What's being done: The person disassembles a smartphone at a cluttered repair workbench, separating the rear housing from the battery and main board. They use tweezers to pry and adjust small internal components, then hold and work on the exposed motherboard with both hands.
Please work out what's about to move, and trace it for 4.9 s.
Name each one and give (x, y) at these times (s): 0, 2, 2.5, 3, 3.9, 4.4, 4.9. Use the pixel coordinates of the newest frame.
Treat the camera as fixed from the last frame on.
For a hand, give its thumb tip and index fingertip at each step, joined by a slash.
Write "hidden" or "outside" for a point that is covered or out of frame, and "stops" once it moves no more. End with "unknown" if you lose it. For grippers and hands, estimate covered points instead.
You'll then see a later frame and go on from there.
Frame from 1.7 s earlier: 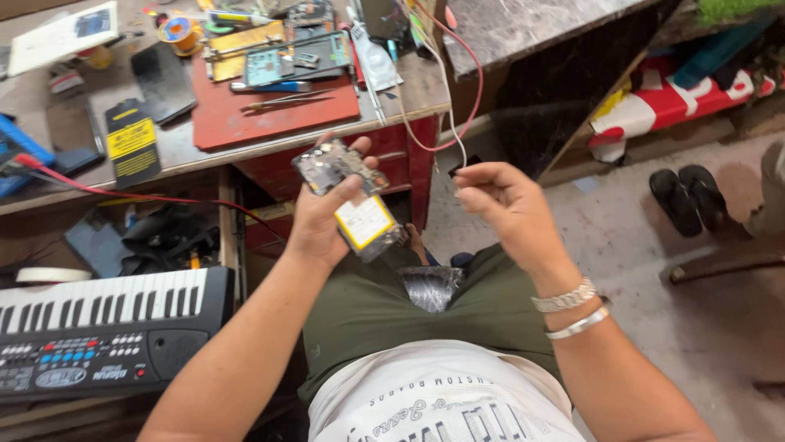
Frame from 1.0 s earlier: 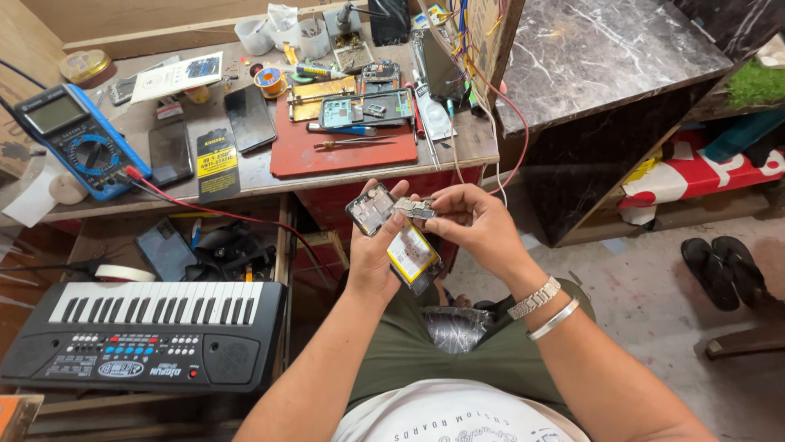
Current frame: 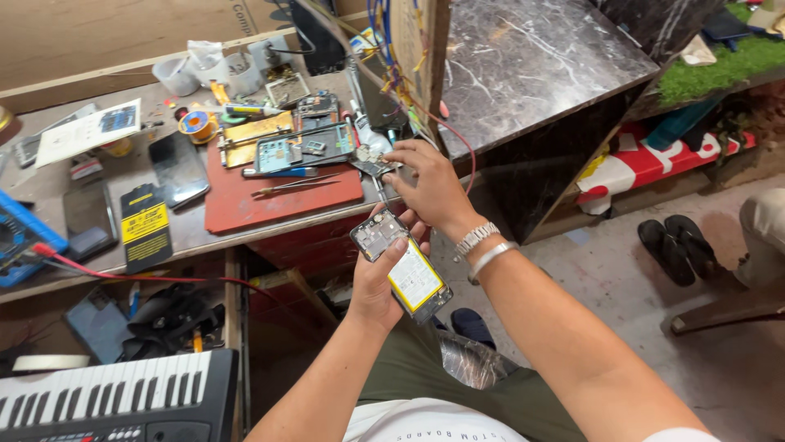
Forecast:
opened smartphone with yellow-edged battery: (401, 264) (534, 306) (510, 289) (488, 273) (482, 283) (494, 283) (517, 293)
right hand: (376, 170)/(376, 148) (553, 322)/(547, 310) unknown

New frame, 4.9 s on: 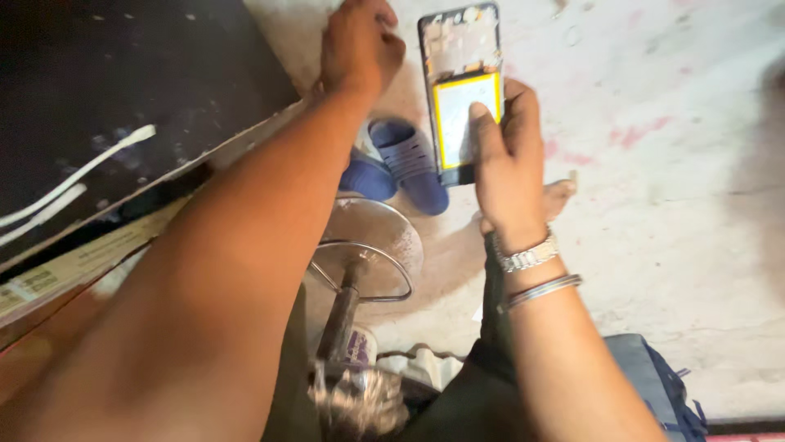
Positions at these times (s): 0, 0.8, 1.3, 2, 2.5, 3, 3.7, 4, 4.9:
opened smartphone with yellow-edged battery: (464, 95) (473, 373) outside outside hidden hidden hidden hidden hidden
left hand: (406, 9)/outside (389, 198)/(389, 142) (206, 239)/(173, 222) (10, 280)/outside outside outside outside outside outside
right hand: (478, 103)/(483, 77) (540, 172)/(549, 121) (255, 208)/(259, 109) (55, 222)/outside outside outside outside outside outside

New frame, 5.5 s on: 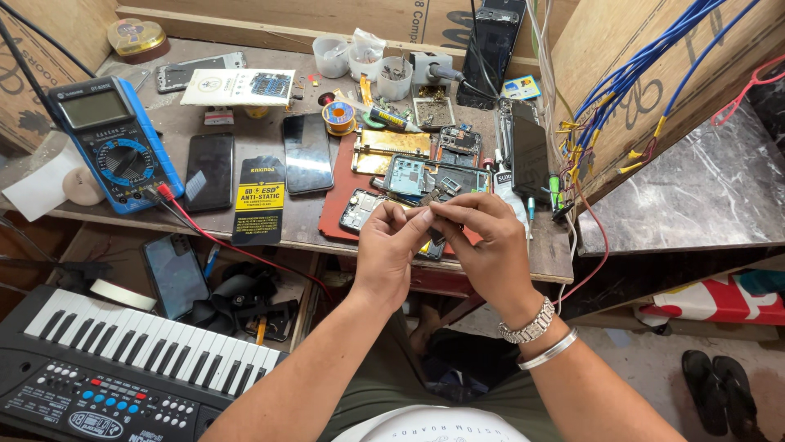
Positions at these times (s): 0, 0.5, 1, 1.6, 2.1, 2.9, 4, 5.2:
left hand: (423, 214)/(401, 220) (431, 226)/(404, 218) (424, 226)/(419, 234) (424, 241)/(432, 247) (428, 247)/(437, 253) (434, 233)/(419, 199) (445, 238)/(424, 215) (455, 246)/(436, 223)
right hand: (439, 224)/(436, 204) (483, 200)/(478, 183) (491, 212)/(486, 204) (493, 220)/(486, 211) (478, 222)/(472, 215) (490, 206)/(487, 200) (472, 225)/(467, 217) (468, 230)/(466, 224)

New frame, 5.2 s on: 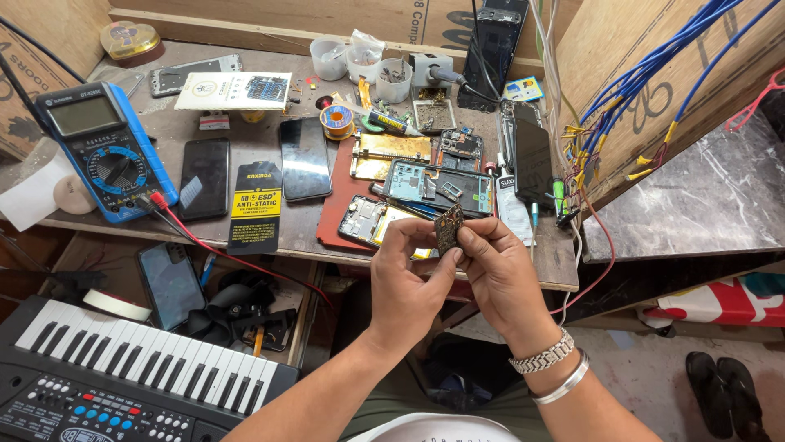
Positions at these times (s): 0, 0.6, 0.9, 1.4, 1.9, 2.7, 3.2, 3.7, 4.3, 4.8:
phone motherboard: (449, 230) (450, 233) (449, 235) (437, 225) (433, 227) (428, 223) (354, 214) (372, 205) (383, 210) (386, 211)
left hand: (457, 251)/(437, 228) (458, 254)/(440, 231) (455, 257)/(441, 236) (445, 247)/(422, 225) (442, 246)/(420, 225) (425, 241)/(414, 224) (356, 228)/(331, 201) (376, 215)/(359, 193) (383, 218)/(368, 197) (388, 221)/(373, 201)
right hand: (470, 234)/(467, 228) (467, 235)/(475, 208) (464, 239)/(479, 224) (459, 234)/(469, 208) (448, 234)/(472, 216) (447, 227)/(458, 201) (485, 190)/(481, 187) (457, 193)/(459, 182) (473, 177)/(470, 171) (450, 192)/(459, 187)

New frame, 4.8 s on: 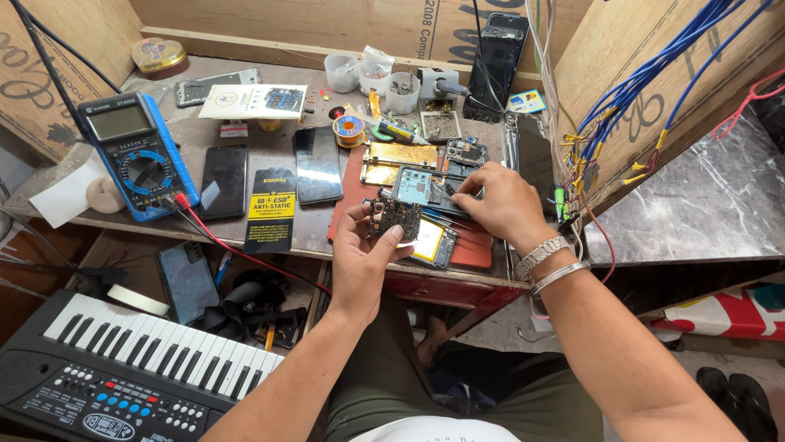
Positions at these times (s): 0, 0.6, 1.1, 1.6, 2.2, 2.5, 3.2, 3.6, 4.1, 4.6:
phone motherboard: (394, 219) (404, 219) (431, 221) (410, 208) (424, 220) (427, 225) (428, 224) (431, 224) (397, 207) (419, 223)
small metal camera bracket: hidden hidden (455, 192) (450, 220) (444, 226) (444, 231) (451, 225) (452, 221) (452, 220) (443, 220)
left hand: (395, 228)/(381, 208) (407, 227)/(396, 202) (428, 233)/(424, 204) (407, 228)/(425, 228) (428, 252)/(445, 244) (429, 255)/(445, 251) (416, 236)/(415, 239) (426, 231)/(407, 210) (396, 213)/(380, 188) (414, 228)/(405, 201)
right hand: (456, 201)/(465, 197) (466, 201)/(463, 197) (469, 206)/(463, 195) (471, 223)/(467, 213) (452, 240)/(454, 226) (454, 242)/(453, 228) (460, 241)/(461, 227) (464, 232)/(463, 218) (463, 229)/(462, 219) (456, 232)/(456, 219)

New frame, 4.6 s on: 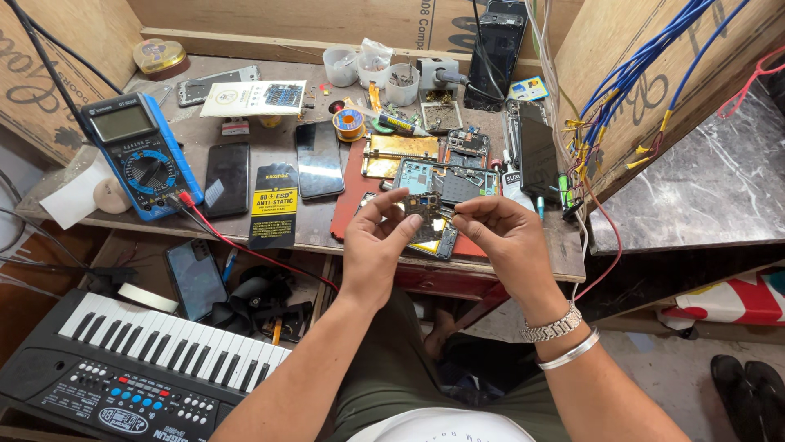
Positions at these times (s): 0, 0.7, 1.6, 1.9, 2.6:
left hand: (418, 221)/(409, 194) (432, 229)/(419, 218) (419, 230)/(429, 233) (417, 224)/(417, 223) (424, 224)/(409, 212)

